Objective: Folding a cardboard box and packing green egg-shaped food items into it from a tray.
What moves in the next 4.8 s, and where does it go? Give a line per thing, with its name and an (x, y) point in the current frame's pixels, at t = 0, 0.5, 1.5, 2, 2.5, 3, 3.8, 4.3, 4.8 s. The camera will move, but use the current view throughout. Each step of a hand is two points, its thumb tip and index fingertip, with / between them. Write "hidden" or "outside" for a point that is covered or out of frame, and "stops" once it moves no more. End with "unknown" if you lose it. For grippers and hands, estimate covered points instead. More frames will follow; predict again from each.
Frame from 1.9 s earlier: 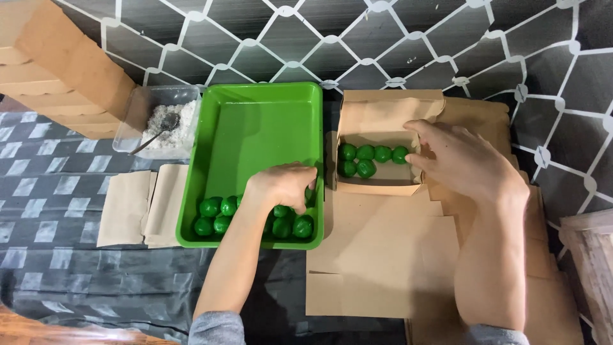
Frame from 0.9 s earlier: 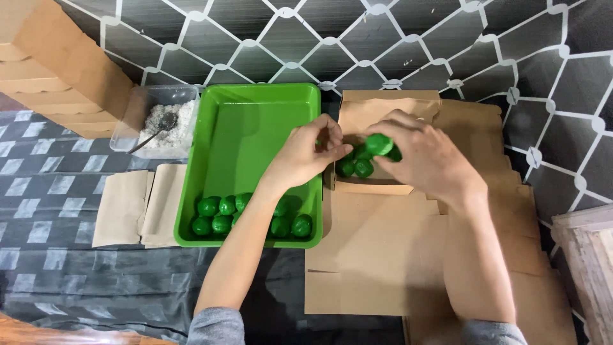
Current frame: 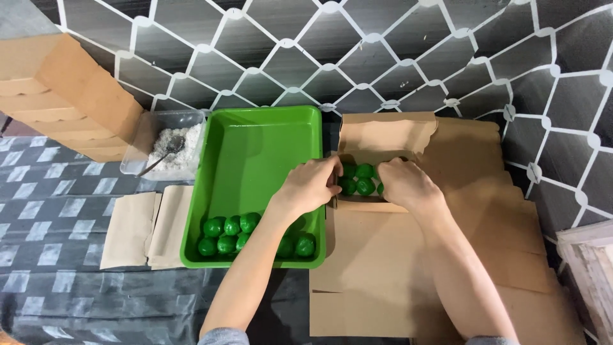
green egg-shaped food item: (297, 223) (297, 223) (297, 223) (297, 223) (297, 223) (297, 223) (302, 202) (306, 188) (370, 170)
left hand: (337, 192)/(338, 179) (338, 192)/(335, 181) (338, 193)/(337, 183) (338, 194)/(336, 184) (306, 212)/(305, 187) (287, 213)/(301, 198) (271, 227)/(295, 209) (301, 194)/(303, 167) (370, 183)/(352, 167)
right hand: (392, 191)/(392, 187) (396, 184)/(393, 188) (393, 185)/(390, 173) (395, 186)/(389, 171) (398, 189)/(394, 168) (400, 189)/(399, 166) (392, 191)/(394, 167) (394, 188)/(391, 163) (378, 182)/(358, 153)

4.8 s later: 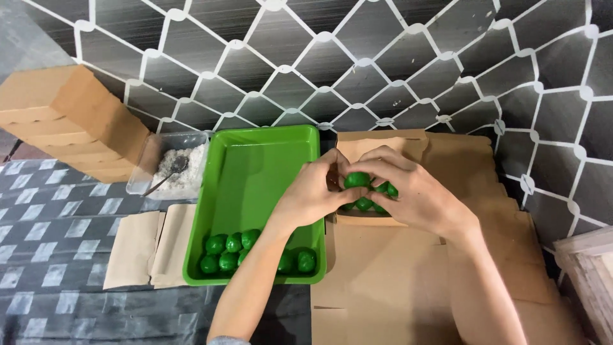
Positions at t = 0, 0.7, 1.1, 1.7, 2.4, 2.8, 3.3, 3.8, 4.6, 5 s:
green egg-shaped food item: (356, 180) (391, 184) (391, 192) hidden hidden hidden (391, 195) hidden hidden hidden
left hand: (363, 195)/(346, 180) (382, 213)/(371, 196) (403, 242)/(386, 214) (400, 245)/(378, 219) (396, 247)/(378, 218) (394, 246)/(377, 219) (370, 223)/(358, 198) (328, 197)/(347, 187) (341, 198)/(352, 194) (374, 216)/(366, 225)
right hand: (371, 194)/(351, 166) (405, 197)/(394, 184) (407, 200)/(403, 197) (404, 194)/(402, 196) (405, 190)/(397, 188) (401, 191)/(396, 193) (410, 193)/(399, 190) (389, 207)/(383, 205) (397, 200)/(390, 189) (397, 195)/(391, 191)

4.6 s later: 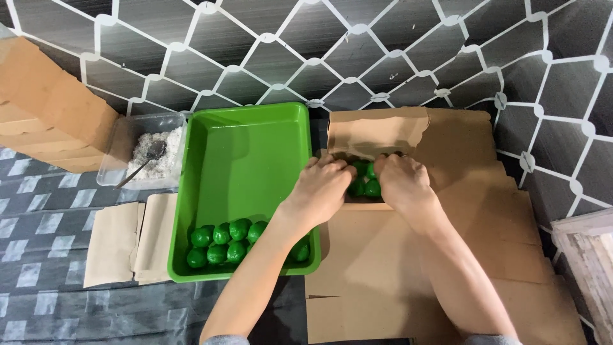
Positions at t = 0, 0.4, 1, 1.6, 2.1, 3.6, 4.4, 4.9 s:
green egg-shaped food item: hidden hidden hidden (392, 169) (392, 170) (292, 213) (287, 230) (284, 230)
left hand: (334, 186)/(346, 180) (371, 205)/(361, 214) (371, 208)/(362, 212) (373, 210)/(365, 211) (371, 221)/(369, 217) (196, 224)/(208, 209) (211, 245)/(217, 226) (208, 246)/(218, 229)
right hand: (393, 184)/(386, 172) (393, 179)/(386, 175) (393, 181)/(386, 176) (399, 179)/(401, 161) (397, 180)/(395, 166) (296, 226)/(278, 210) (292, 238)/(278, 226) (297, 233)/(275, 221)

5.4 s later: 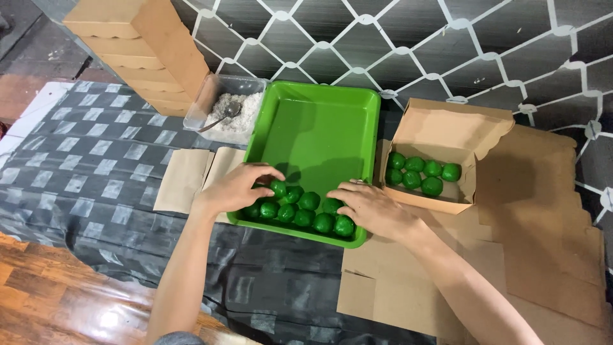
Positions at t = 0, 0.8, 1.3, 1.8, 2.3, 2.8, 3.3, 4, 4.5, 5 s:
green egg-shaped food item: (278, 188) (416, 165) (464, 169) (451, 181) (448, 184) (452, 180) (457, 175) (476, 175) stops
left hand: (271, 193)/(280, 181) (413, 174)/(407, 146) (451, 200)/(436, 196) (439, 239)/(419, 207) (439, 245)/(418, 209) (433, 245)/(420, 207) (427, 238)/(419, 206) (397, 206)/(391, 166) (375, 191)/(383, 161) (427, 224)/(433, 186)
right hand: (342, 212)/(333, 198) (414, 180)/(407, 153) (466, 184)/(465, 174) (460, 194)/(463, 186) (460, 185)/(460, 183) (455, 188)/(453, 185) (466, 183)/(461, 185) (497, 179)/(477, 183) (452, 193)/(447, 198) (497, 148)/(512, 141)

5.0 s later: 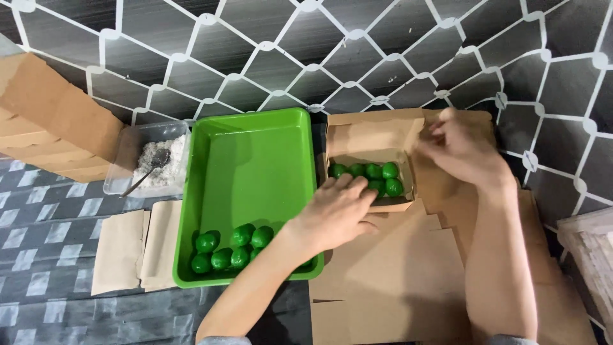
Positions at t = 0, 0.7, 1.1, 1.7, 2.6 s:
open cardboard box: (371, 161) (371, 162) (366, 158) (356, 153) (357, 145)
left hand: (373, 233)/(370, 193) (395, 226)/(382, 194) (379, 212)/(384, 205) (374, 200)/(376, 192) (395, 217)/(372, 189)
right hand: (414, 146)/(426, 134) (380, 136)/(397, 160) (375, 141)/(403, 144) (374, 138)/(379, 142) (375, 122)/(377, 122)

